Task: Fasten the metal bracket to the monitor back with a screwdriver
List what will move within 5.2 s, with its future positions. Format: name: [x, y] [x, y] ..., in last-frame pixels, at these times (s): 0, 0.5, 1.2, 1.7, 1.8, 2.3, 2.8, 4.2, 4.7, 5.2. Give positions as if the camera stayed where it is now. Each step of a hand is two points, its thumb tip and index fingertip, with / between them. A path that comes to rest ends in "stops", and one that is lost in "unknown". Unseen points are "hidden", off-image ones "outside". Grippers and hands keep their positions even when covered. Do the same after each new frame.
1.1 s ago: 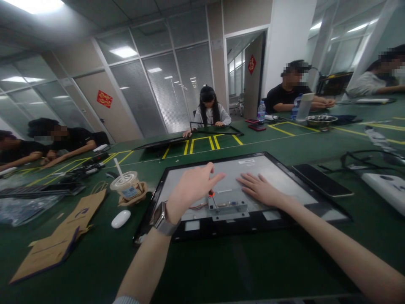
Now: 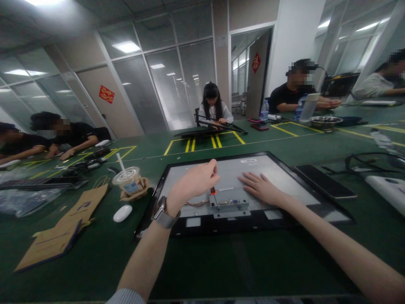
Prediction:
left hand: [213, 176]/[216, 176] [218, 177]/[224, 177] [223, 184]/[227, 183] [220, 185]/[225, 182] [223, 183]/[225, 181] [218, 187]/[221, 184] [220, 180]/[225, 182] [216, 174]/[220, 178] [217, 174]/[223, 178] [226, 172]/[226, 179]

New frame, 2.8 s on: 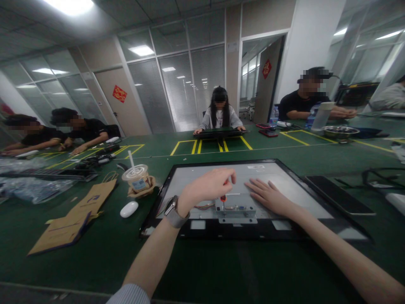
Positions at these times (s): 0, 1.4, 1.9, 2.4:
left hand: [227, 184]/[233, 186] [224, 177]/[227, 181] [225, 178]/[230, 182] [234, 176]/[234, 183]

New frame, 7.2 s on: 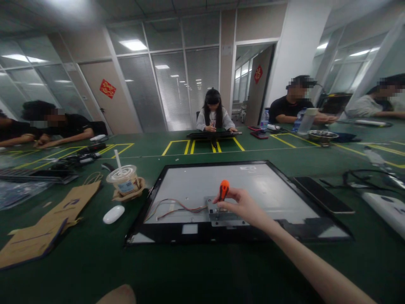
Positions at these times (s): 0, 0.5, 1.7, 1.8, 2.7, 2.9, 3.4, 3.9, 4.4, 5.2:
orange-handled screwdriver: [223, 192] [215, 192] [217, 195] [219, 195] [215, 193] [217, 193] [213, 193] [215, 196] stops
right hand: [217, 204]/[215, 203] [211, 202]/[209, 201] [244, 188]/[242, 180] [245, 188]/[242, 180] [247, 188]/[243, 180] stops

